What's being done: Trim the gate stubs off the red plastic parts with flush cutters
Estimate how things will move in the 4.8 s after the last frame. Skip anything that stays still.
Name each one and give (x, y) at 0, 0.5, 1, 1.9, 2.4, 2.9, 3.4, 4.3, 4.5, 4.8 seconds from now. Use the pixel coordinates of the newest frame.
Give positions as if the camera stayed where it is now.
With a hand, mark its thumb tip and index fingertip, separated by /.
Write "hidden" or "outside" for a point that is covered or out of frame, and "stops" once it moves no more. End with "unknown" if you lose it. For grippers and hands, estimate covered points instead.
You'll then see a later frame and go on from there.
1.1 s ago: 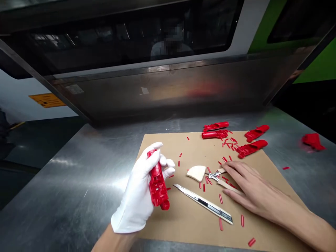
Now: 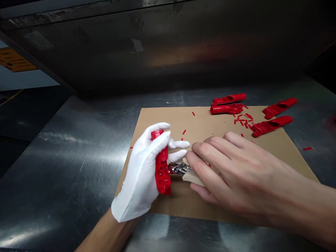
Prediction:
red plastic part: (162, 163) (162, 161) (162, 169) (159, 175) (158, 174) (157, 175) (158, 176) stops
flush cutters with cream handles: (188, 173) (191, 171) (184, 229) (192, 189) (183, 187) stops
left hand: (169, 132)/(169, 127) (170, 134)/(167, 130) (169, 136)/(169, 133) (168, 141)/(168, 136) (168, 140)/(164, 137) (171, 141)/(166, 145) (170, 142)/(163, 147) (173, 144)/(166, 149) stops
right hand: (195, 176)/(195, 165) (197, 180)/(194, 157) (205, 247)/(188, 196) (205, 192)/(197, 169) (199, 186)/(195, 182) (202, 194)/(193, 183) (192, 192)/(188, 176) (196, 188)/(199, 185) (191, 192)/(195, 180) (196, 196)/(192, 182)

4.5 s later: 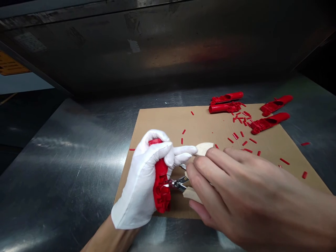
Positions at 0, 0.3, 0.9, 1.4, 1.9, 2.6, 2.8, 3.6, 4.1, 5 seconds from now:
red plastic part: (161, 177) (162, 178) (164, 177) (162, 179) (162, 182) (162, 182) (162, 179) (159, 175) (167, 182) (168, 179)
flush cutters with cream handles: (186, 188) (188, 189) (189, 190) (188, 189) (189, 190) (189, 190) (188, 187) (187, 183) (194, 190) (239, 151)
left hand: (173, 144)/(165, 151) (173, 144)/(166, 150) (176, 144)/(168, 148) (177, 145)/(168, 150) (176, 148)/(168, 152) (177, 148)/(168, 152) (176, 146)/(167, 151) (167, 142)/(159, 148) (180, 149)/(171, 155) (177, 146)/(170, 150)
right hand: (194, 193)/(198, 180) (199, 197)/(195, 182) (201, 192)/(200, 183) (200, 190)/(203, 188) (198, 195)/(191, 179) (198, 193)/(192, 180) (197, 191)/(190, 176) (190, 188)/(191, 173) (201, 194)/(198, 179) (241, 161)/(237, 148)

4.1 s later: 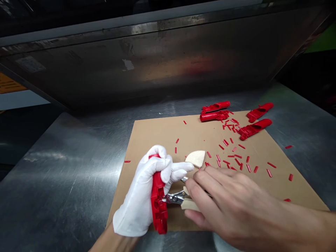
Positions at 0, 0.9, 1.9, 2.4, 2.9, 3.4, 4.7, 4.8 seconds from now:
red plastic part: (158, 194) (158, 191) (142, 146) stops
red plastic part: (214, 116) (214, 116) (206, 117) (161, 194) (167, 195) (174, 200) (148, 198) (146, 198)
flush cutters with cream handles: (185, 200) (227, 159) (207, 122) (205, 230) (226, 166) (227, 164) (189, 226) (213, 166)
left hand: (171, 160)/(162, 166) (168, 157)/(161, 161) (134, 147)/(138, 145) (157, 161)/(162, 152) (166, 195)/(155, 174) (151, 177)/(179, 181) unknown
right hand: (191, 204)/(189, 188) (229, 168)/(225, 155) (204, 121)/(205, 124) (190, 208)/(191, 211) (203, 185)/(208, 178) (205, 179)/(211, 175) (176, 238)/(167, 189) (202, 179)/(193, 165)

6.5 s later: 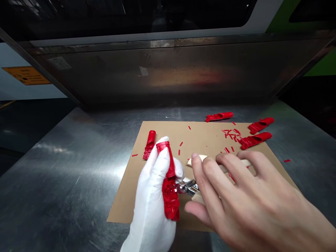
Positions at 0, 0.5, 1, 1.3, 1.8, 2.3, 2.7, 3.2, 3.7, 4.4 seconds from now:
red plastic part: (169, 182) (171, 180) (174, 182) (176, 178) (178, 183) (181, 185) (178, 183) (177, 181) (176, 182) (168, 180)
flush cutters with cream handles: (196, 190) (197, 188) (199, 188) (199, 185) (201, 192) (204, 195) (201, 192) (199, 191) (195, 193) (225, 160)
left hand: (167, 151)/(175, 165) (167, 148)/(172, 172) (175, 151)/(178, 174) (176, 150)/(178, 172) (178, 156)/(187, 162) (183, 154)/(188, 177) (181, 159)/(184, 158) (176, 150)/(182, 172) (179, 153)/(185, 174) (168, 151)/(177, 146)
right hand: (188, 205)/(193, 163) (192, 198)/(204, 179) (194, 193)/(204, 181) (194, 192)/(209, 185) (195, 199)/(216, 192) (201, 200)/(211, 185) (198, 200)/(206, 182) (193, 195)/(205, 185) (201, 190)/(206, 194) (221, 164)/(231, 163)

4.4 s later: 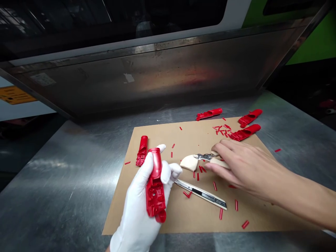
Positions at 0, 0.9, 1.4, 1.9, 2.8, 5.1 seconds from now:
red plastic part: (155, 186) (157, 195) (144, 189) (158, 159) (153, 149) (153, 149)
red plastic part: (209, 114) (209, 114) (206, 115) (207, 113) (173, 181) hidden
flush cutters with cream handles: (213, 159) (190, 237) (212, 113) (210, 108) (205, 199) hidden
left hand: (152, 157)/(162, 151) (157, 155)/(165, 165) (142, 159)/(152, 152) (162, 141)/(167, 131) (167, 176)/(169, 164) unknown
right hand: (208, 164)/(220, 160) (193, 215)/(193, 228) (211, 119)/(214, 115) (210, 113)/(212, 108) (204, 172)/(200, 184) unknown

